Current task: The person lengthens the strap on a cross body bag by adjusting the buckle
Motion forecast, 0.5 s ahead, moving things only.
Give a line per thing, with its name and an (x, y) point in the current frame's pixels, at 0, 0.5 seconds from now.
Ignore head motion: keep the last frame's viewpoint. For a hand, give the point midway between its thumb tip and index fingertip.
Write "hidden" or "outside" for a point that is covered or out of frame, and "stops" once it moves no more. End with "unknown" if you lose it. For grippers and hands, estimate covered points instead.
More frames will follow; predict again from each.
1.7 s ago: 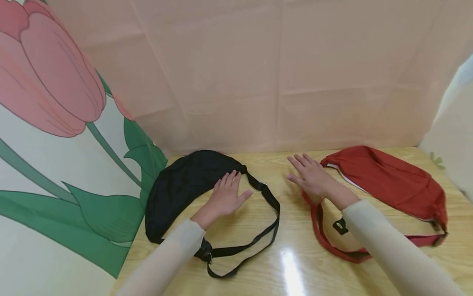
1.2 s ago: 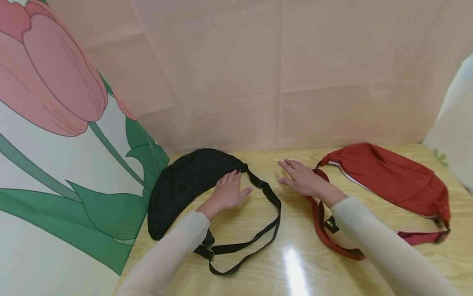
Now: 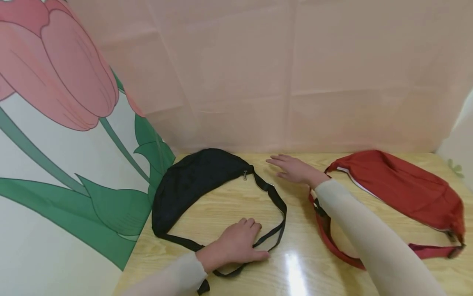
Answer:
left hand: (274, 240) (266, 250)
right hand: (281, 168) (272, 179)

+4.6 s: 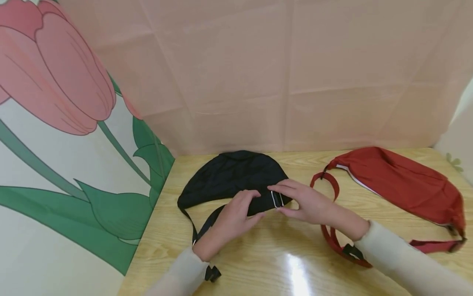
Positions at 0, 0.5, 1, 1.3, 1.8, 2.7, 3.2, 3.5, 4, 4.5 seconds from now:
left hand: (271, 205) (272, 204) (276, 204) (279, 204) (276, 203) (278, 203) (282, 203) (280, 204) (280, 205) (288, 203)
right hand: (282, 201) (285, 201) (285, 203) (285, 203) (288, 201) (288, 202) (288, 202) (288, 200) (291, 201) (292, 201)

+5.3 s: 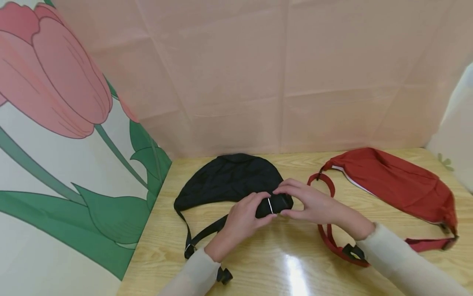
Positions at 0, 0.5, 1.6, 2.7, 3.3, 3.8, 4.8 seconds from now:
right hand: (287, 204) (296, 201) (295, 203) (290, 208) (298, 205) (289, 208) (292, 207)

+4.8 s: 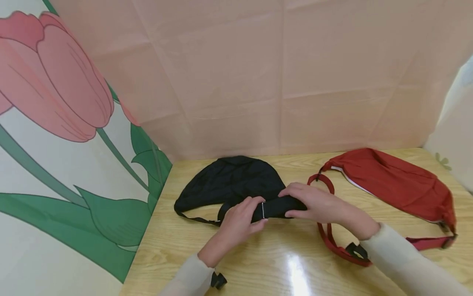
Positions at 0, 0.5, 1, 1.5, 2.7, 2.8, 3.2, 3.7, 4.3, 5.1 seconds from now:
left hand: (275, 211) (276, 212) (273, 211) (275, 211) (271, 219) (271, 220) (270, 225) (269, 228) (266, 227) (245, 205)
right hand: (291, 207) (289, 210) (294, 206) (291, 209) (294, 217) (294, 220) (289, 209) (277, 194) (277, 200) (282, 199)

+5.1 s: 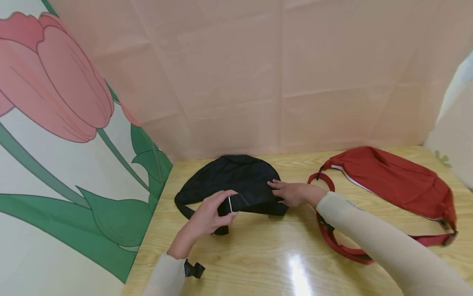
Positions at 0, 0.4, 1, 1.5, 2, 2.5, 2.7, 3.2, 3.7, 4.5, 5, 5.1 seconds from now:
left hand: (245, 205) (235, 191) (230, 181) (232, 182) (233, 187) (232, 194) (229, 193) (225, 191) (222, 188) (232, 187) stops
right hand: (282, 198) (282, 196) (281, 196) (269, 197) (261, 203) (265, 198) (268, 195) (275, 191) (279, 189) (270, 196) (271, 192) (270, 191)

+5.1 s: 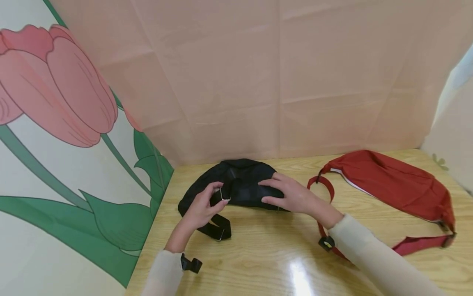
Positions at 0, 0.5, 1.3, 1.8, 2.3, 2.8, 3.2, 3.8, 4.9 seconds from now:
left hand: (233, 194) (232, 193) (228, 192) (233, 190) (237, 192) (236, 192) (232, 191) (227, 192) (217, 192)
right hand: (269, 193) (273, 191) (279, 189) (274, 195) (273, 195) (272, 195) (276, 192) (280, 191) (288, 186)

